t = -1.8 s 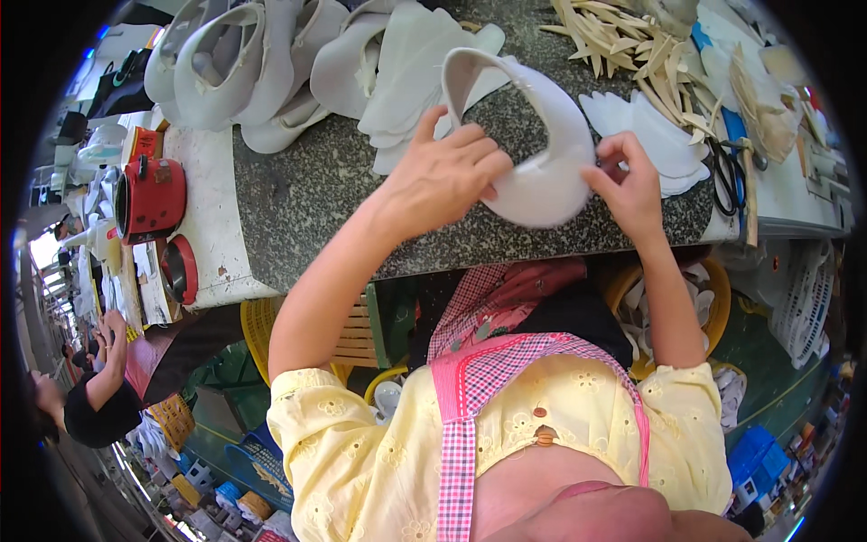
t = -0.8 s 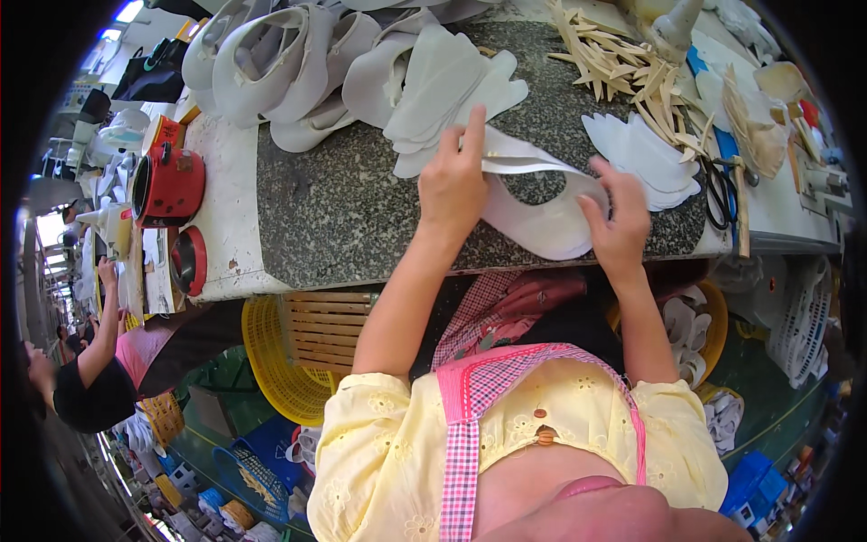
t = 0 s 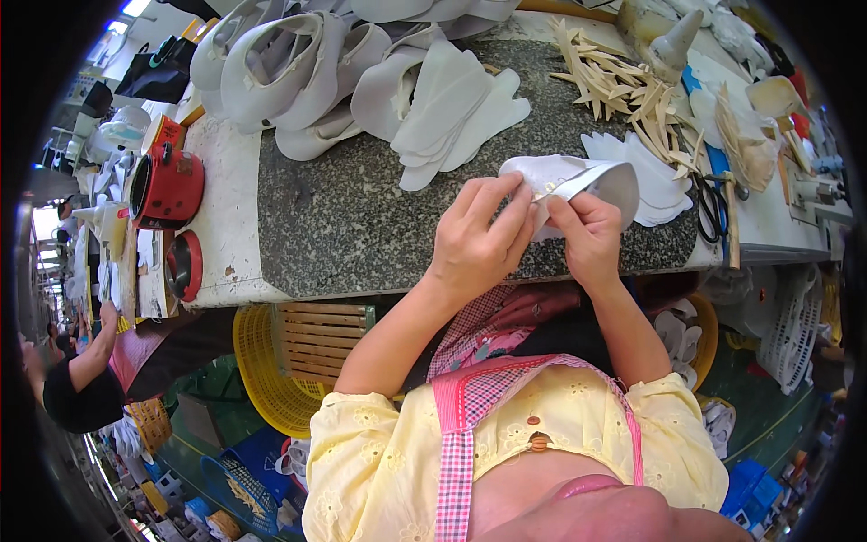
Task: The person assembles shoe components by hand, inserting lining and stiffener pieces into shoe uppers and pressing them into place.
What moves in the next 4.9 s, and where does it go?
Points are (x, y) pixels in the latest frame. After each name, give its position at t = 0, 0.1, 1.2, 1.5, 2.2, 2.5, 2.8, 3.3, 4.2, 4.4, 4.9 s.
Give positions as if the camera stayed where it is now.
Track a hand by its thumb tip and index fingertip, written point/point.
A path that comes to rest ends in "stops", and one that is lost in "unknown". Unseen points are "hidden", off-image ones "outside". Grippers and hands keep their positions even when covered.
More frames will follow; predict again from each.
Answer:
white shoe upper with a sparkly bow: (569, 187) (562, 218) (544, 189) (547, 197) (543, 208) (546, 210) (558, 213) (549, 200) (526, 178) (528, 188) (528, 188)
flat white stiffener piece: (436, 95) (436, 95) (436, 95) (436, 95) (436, 95) (436, 95) (436, 95) (436, 95) (436, 95) (436, 95) (394, 20)
left hand: (533, 213)/(527, 196) (504, 187)/(504, 193) (434, 185)/(428, 176) (512, 275)/(514, 238) (525, 168)/(526, 136) (554, 186)/(579, 155) (562, 193)/(570, 162) (498, 153)/(523, 116) (400, 155)/(414, 137) (396, 148)/(413, 135) (351, 3)/(366, 11)
right hand: (555, 206)/(540, 192) (544, 209)/(532, 200) (569, 248)/(559, 235) (550, 268)/(547, 251) (537, 275)/(535, 254) (539, 282)/(535, 262) (542, 283)/(535, 258) (546, 273)/(541, 251) (549, 262)/(552, 220) (555, 252)/(566, 203) (421, 232)/(438, 156)

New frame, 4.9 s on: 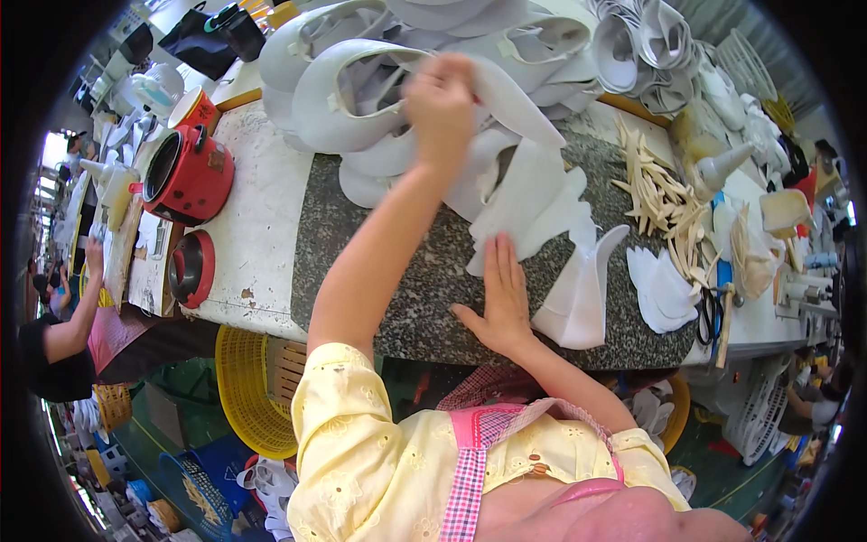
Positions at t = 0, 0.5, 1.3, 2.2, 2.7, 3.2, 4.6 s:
flat white stiffener piece: (512, 102) (300, 119) (175, 169) (163, 157) (163, 159) (156, 199) (678, 282)
left hand: (470, 61)/(480, 75) (106, 201)/(112, 194) (170, 160)/(166, 160) (136, 154)/(135, 160) (154, 153)/(156, 155) (136, 226)/(138, 221) (544, 277)/(529, 247)
right hand: (459, 305)/(494, 238) (464, 323)/(454, 286) (473, 325)/(463, 293) (474, 318)/(461, 292) (473, 314)/(459, 288) (476, 313)/(463, 287) (644, 287)/(653, 263)

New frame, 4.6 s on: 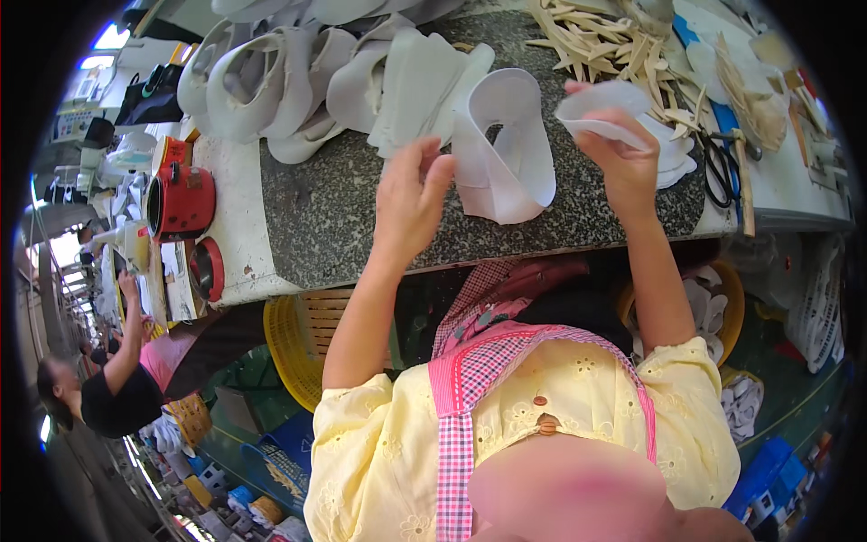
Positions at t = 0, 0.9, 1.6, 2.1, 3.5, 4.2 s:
white shoe upper with a sparkly bow: (503, 149) (445, 176) (517, 236) (508, 212) (496, 152) (509, 150)
flat white stiffener piece: (606, 111) (529, 232) (497, 246) (504, 226) hidden hidden
left hand: (454, 163)/(436, 141) (455, 232)/(473, 207) (464, 243)/(475, 237) (480, 250)/(483, 241) (471, 242)/(483, 197) (473, 231)/(486, 204)
right hand: (575, 135)/(574, 104) (531, 232)/(524, 215) (513, 227)/(512, 208) (490, 227)/(482, 193) (517, 178)/(523, 153) (528, 161)/(532, 136)

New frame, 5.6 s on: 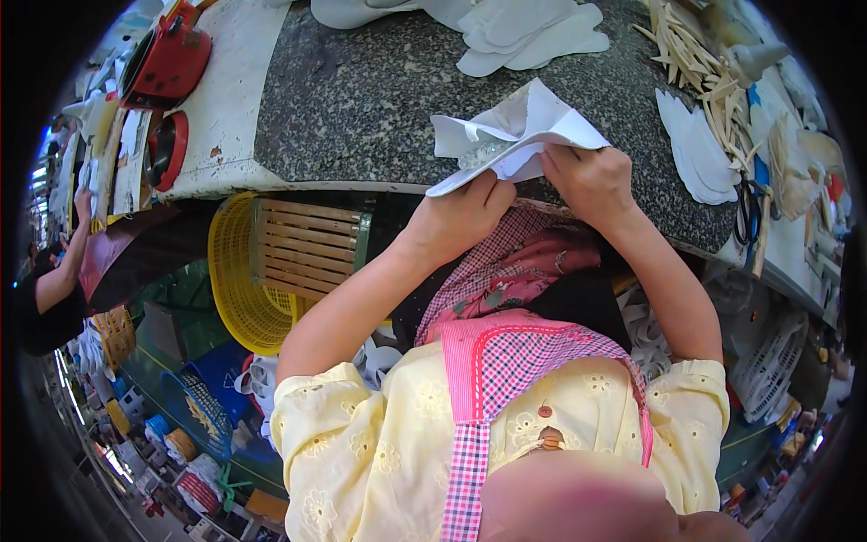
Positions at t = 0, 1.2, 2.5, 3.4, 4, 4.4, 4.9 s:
white shoe upper with a sparkly bow: (518, 135) (517, 148) (592, 77) (637, 90) (659, 101) (665, 78) (521, 108)
left hand: (486, 200)/(497, 187) (501, 200)/(514, 170) (519, 137)/(579, 110) (642, 148)/(622, 112) (650, 96)/(639, 82) (668, 82)/(648, 59) (497, 153)/(511, 142)
right hand: (551, 154)/(559, 155) (569, 188)/(556, 165) (616, 155)/(615, 135) (648, 156)/(643, 103) (679, 165)/(667, 112) (725, 165)/(728, 125) (757, 214)/(761, 217)

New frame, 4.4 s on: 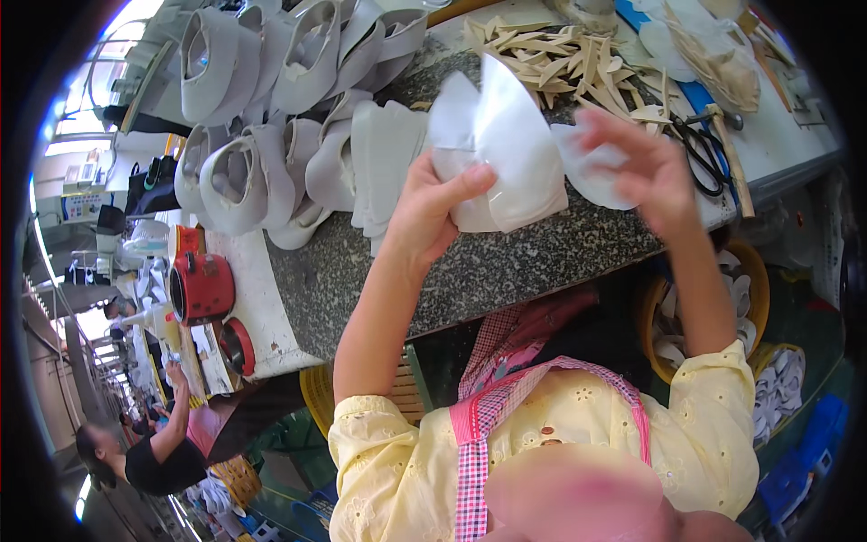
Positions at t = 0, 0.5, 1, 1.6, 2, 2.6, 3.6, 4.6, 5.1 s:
white shoe upper with a sparkly bow: (499, 152) (446, 235) (502, 234) (548, 230) (499, 206) (491, 183) (476, 134) (441, 223) (440, 239)
hammer with a wooden handle: (730, 157) (737, 133) (592, 297) (641, 236) (668, 197) (730, 150) stops
thin beige strip: hidden hidden hidden hidden hidden hidden hidden (624, 98) (620, 55)
left hand: (489, 169)/(484, 138) (447, 282)/(453, 267) (476, 263)/(478, 232) (492, 267)/(486, 252) (475, 273)/(476, 250) (459, 194)/(476, 163) (475, 221)/(478, 184) (447, 270)/(450, 270) (445, 281)/(447, 274)
right hand: (614, 171)/(593, 125) (731, 132)/(738, 128) (568, 303)/(564, 284) (562, 283)/(560, 266) (659, 232)/(655, 217) (599, 164)/(579, 140) (592, 158)/(584, 143) (610, 73)/(620, 76) (621, 43)/(618, 40)

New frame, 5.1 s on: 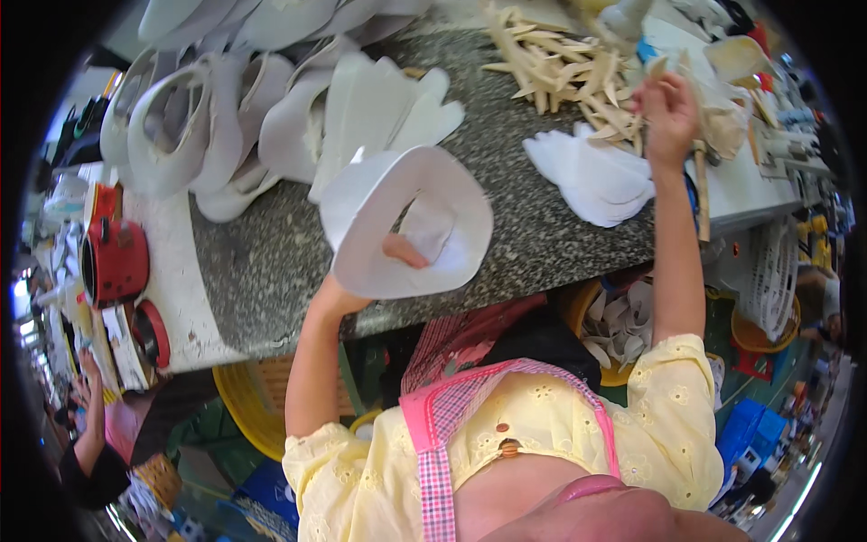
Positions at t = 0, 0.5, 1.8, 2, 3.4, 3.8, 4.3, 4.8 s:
white shoe upper with a sparkly bow: (408, 224) (411, 214) (452, 241) (455, 238) (472, 214) (472, 223) (487, 232) (484, 207)
thin beige strip: (643, 88) (622, 126) hidden hidden hidden hidden hidden hidden
left hand: (407, 271)/(411, 264) (419, 270)/(419, 262) (432, 267)/(435, 228) (435, 262)/(440, 211) (422, 272)/(441, 245) (421, 275)/(440, 246) (430, 270)/(454, 232) (441, 278)/(453, 241)
right hand: (651, 79)/(647, 75) (628, 135)/(622, 118) (481, 244)/(477, 229) (481, 244)/(479, 228) (484, 237)/(475, 226) (478, 236)/(470, 225) (459, 233)/(450, 212) (479, 228)/(463, 213)

